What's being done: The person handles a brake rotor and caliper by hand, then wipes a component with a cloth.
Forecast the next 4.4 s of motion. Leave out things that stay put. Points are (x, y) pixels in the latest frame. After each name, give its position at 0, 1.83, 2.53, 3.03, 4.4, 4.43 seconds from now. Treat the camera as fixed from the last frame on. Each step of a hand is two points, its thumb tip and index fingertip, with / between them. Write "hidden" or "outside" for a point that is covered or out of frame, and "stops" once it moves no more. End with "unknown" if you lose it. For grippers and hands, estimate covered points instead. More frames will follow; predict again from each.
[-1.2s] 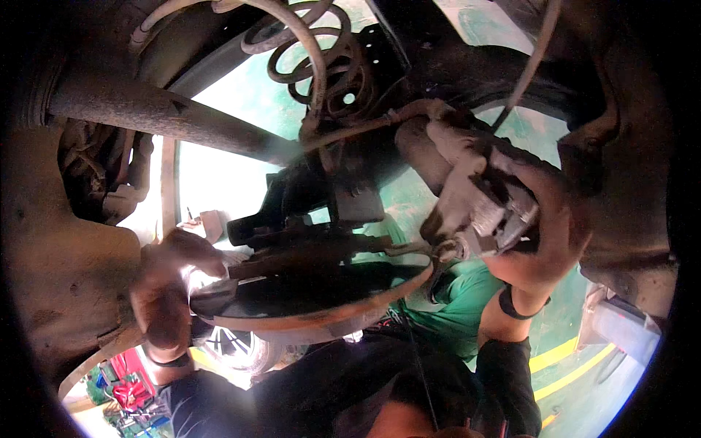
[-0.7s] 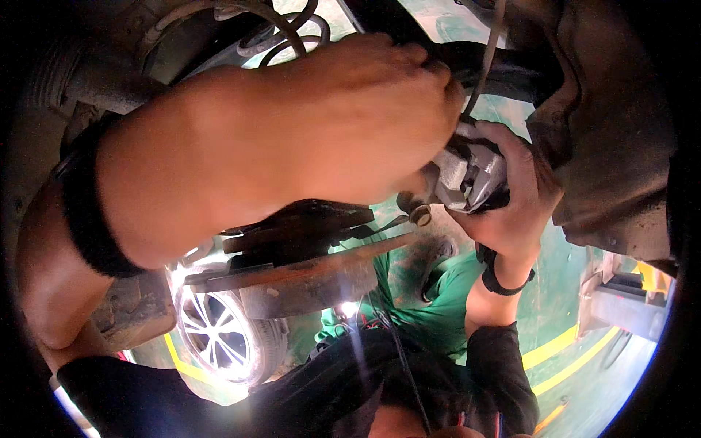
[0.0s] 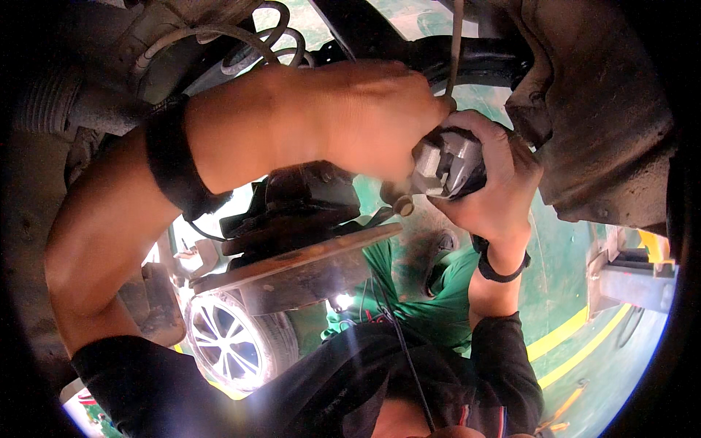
gray metal brake caliper: (438, 162) (459, 152) (455, 148) (462, 146) stops
left hand: (404, 150)/(420, 125) (402, 122)/(428, 102) (409, 124)/(432, 105) (413, 127)/(429, 101) (412, 130)/(442, 98) (412, 131)/(441, 98)
right hand: (430, 173)/(455, 116) (472, 206)/(486, 193) (474, 207)/(487, 196) (479, 209)/(494, 201) (476, 212)/(493, 204) (476, 214)/(493, 204)

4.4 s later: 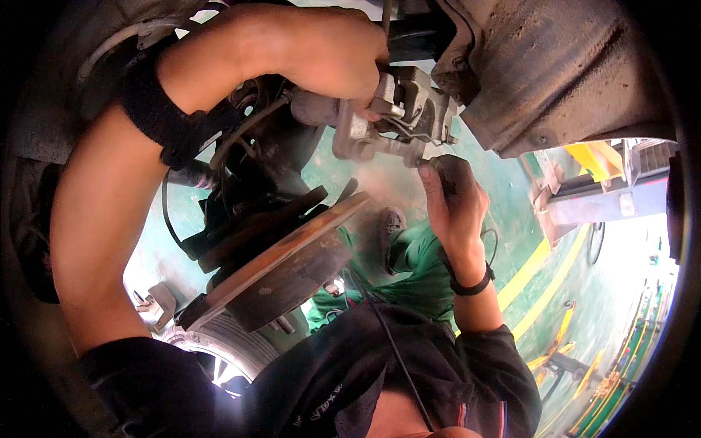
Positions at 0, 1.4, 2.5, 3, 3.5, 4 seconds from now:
left hand: (357, 107)/(374, 76) (351, 105)/(373, 73) (357, 105)/(370, 83) (354, 102)/(366, 82) (353, 101)/(358, 83) (352, 96)/(359, 80)
right hand: (425, 173)/(438, 161) (420, 161)/(430, 157) (363, 172)/(371, 136) (357, 182)/(373, 142) (360, 175)/(379, 125) (356, 171)/(372, 123)

